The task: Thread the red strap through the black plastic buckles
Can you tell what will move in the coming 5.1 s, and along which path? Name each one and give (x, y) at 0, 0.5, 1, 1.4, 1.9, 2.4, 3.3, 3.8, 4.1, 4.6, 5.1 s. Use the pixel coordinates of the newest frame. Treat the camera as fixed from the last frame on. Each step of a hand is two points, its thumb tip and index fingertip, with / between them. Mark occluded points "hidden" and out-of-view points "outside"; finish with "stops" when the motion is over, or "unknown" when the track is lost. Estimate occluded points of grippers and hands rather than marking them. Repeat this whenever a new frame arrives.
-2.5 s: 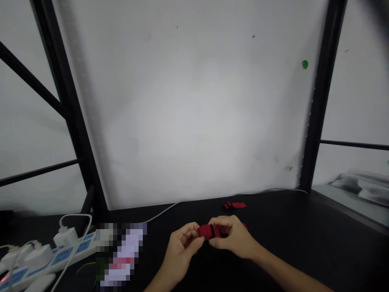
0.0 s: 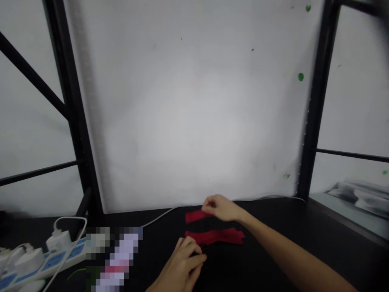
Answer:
red strap: hidden (228, 210) (229, 213) (213, 236) (211, 248) (208, 246) (193, 227) (220, 238) (204, 230) (212, 253) (208, 197)
black plastic buckle: hidden (225, 211) (225, 214) (207, 240) (203, 250) (205, 246) (210, 239) (207, 244) (222, 229) hidden hidden
left hand: (200, 260)/(211, 261) (199, 266)/(210, 268) (200, 260)/(208, 261) (201, 256)/(206, 237) (199, 256)/(205, 245) (202, 255)/(206, 239) (197, 240)/(200, 228) (195, 250)/(203, 248) (186, 234)/(188, 234) (200, 245)/(204, 243) (194, 259)/(209, 252)
right hand: (204, 208)/(206, 212) (230, 211)/(225, 205) (231, 221)/(228, 212) (213, 239)/(209, 236) (214, 248)/(211, 246) (210, 246)/(210, 244) (208, 252)/(206, 236) (212, 249)/(212, 240) (223, 239)/(222, 230) (212, 262)/(208, 248) (210, 200)/(210, 206)

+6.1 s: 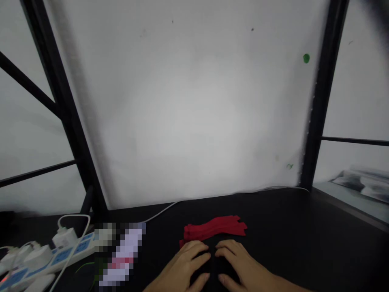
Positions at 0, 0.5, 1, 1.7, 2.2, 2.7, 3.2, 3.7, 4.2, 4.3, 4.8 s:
bunch of red straps: (215, 226) (215, 226) (207, 232) (213, 234) (213, 231) stops
red strap: hidden hidden hidden hidden hidden hidden hidden (212, 239) (203, 239) (205, 238) (204, 235)
left hand: (204, 278)/(214, 256) (203, 263)/(211, 251) (189, 231)/(193, 228) (185, 226)/(183, 216) (185, 226)/(183, 217) (185, 223)/(184, 216) (193, 233)/(198, 226) (206, 246)/(215, 236) (203, 245)/(212, 232) (204, 244)/(211, 234) (203, 241)/(207, 234)
right hand: (224, 283)/(213, 259) (221, 268)/(214, 252) (220, 238)/(214, 228) (231, 213)/(235, 204) (232, 215)/(234, 205) (225, 223)/(222, 218) (220, 225)/(222, 227) (213, 234)/(216, 229) (226, 240)/(218, 229) (233, 250)/(219, 235) (220, 243)/(218, 229)

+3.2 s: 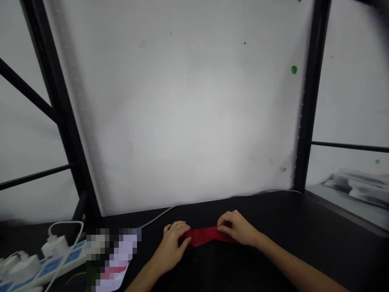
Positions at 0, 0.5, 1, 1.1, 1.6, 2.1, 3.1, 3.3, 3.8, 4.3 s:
red strap: hidden (208, 243) (200, 243) (202, 242) (200, 239) (200, 242) (209, 254) (206, 255) (201, 248) (198, 250)
black plastic buckle: hidden hidden hidden hidden (214, 235) (205, 240) (198, 251) (199, 254) (199, 248) (200, 249)
left hand: (190, 238)/(194, 231) (202, 251)/(211, 240) (200, 249)/(208, 236) (200, 248)/(208, 238) (200, 245)/(203, 238) (202, 249)/(204, 234) (201, 263)/(206, 242) (204, 268)/(208, 247) (204, 262)/(206, 238) (205, 258)/(209, 237)
right hand: (217, 228)/(218, 231) (209, 238)/(212, 233) (222, 244)/(214, 233) (229, 254)/(215, 239) (216, 247)/(214, 233) (207, 251)/(204, 236) (222, 259)/(215, 256) (214, 264)/(212, 259) (208, 253)/(205, 250) (204, 245)/(204, 240)

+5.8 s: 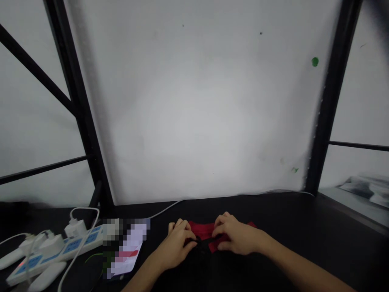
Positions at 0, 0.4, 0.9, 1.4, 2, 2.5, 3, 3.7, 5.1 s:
red strap: (216, 243) (213, 242) (212, 231) (205, 233) (206, 231) (202, 231) (208, 234) (208, 238) (203, 235)
black plastic buckle: hidden hidden (205, 230) (202, 234) (206, 233) (208, 233) (211, 235) (214, 240) hidden
left hand: (195, 243)/(197, 244) (195, 246)/(198, 242) (206, 229)/(207, 230) (206, 229)/(207, 236) (206, 230)/(202, 244) (196, 224)/(197, 235) (204, 229)/(202, 227) (207, 235)/(209, 232) (208, 240)/(210, 232)
right hand: (220, 248)/(213, 240) (217, 243)/(215, 239) (215, 232)/(213, 233) (209, 235)/(208, 237) (210, 231)/(210, 231) (204, 248)/(201, 236) (218, 251)/(210, 234) (216, 233)/(212, 232) (206, 236)/(210, 236)

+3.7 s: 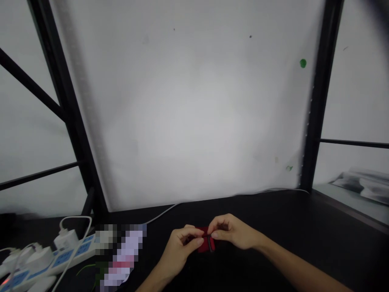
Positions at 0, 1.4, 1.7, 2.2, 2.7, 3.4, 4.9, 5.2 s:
red strap: (205, 242) (200, 238) (203, 237) (201, 231) (209, 251) (201, 244) (200, 239) (201, 236)
black plastic buckle: (211, 243) hidden hidden (194, 234) hidden hidden hidden (201, 236)
left hand: (203, 239)/(205, 235) (205, 243)/(206, 236) (208, 244)/(211, 230) (204, 239)/(206, 227) (209, 266)/(210, 244) (198, 246)/(198, 234) (200, 246)/(204, 229) (199, 243)/(203, 227)
right hand: (212, 236)/(209, 236) (203, 239)/(207, 239) (205, 236)/(209, 241) (211, 223)/(214, 224) (214, 255)/(211, 245) (205, 242)/(205, 246) (204, 235)/(207, 244) (208, 230)/(210, 238)

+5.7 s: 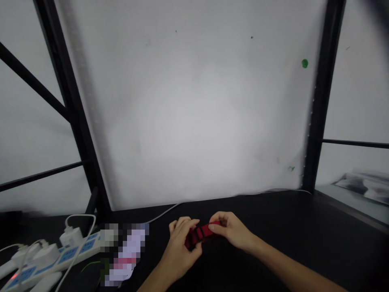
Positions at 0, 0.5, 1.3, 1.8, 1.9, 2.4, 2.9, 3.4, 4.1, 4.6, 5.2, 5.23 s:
red strap: (202, 233) (197, 214) (201, 214) stops
red strap: hidden hidden hidden (209, 239) (208, 244) (205, 236) (207, 236) (212, 243) (213, 244) (210, 252) (205, 243) (205, 242)
black plastic buckle: (191, 238) (190, 215) stops
black plastic buckle: (200, 234) (195, 214) stops
black plastic buckle: hidden hidden hidden hidden hidden hidden (218, 233) (211, 243) (206, 245) hidden hidden hidden
left hand: (195, 240)/(200, 223) (189, 217)/(192, 215) (205, 240)/(206, 223) (207, 246)/(210, 240) (211, 250)/(214, 243) (205, 242)/(210, 236) (208, 243)/(211, 238) (210, 258)/(216, 236) (217, 256)/(218, 241) (219, 275)/(216, 251) (219, 255)/(218, 237) (219, 254)/(217, 237)
right hand: (208, 227)/(210, 226) (202, 213)/(202, 212) (218, 230)/(221, 230) (214, 239)/(218, 230) (214, 242)/(217, 233) (234, 291)/(221, 262) (219, 248)/(218, 231) (213, 260)/(212, 243) (219, 244)/(217, 234) (215, 259)/(214, 252) (210, 243)/(213, 232) (211, 242)/(213, 233)

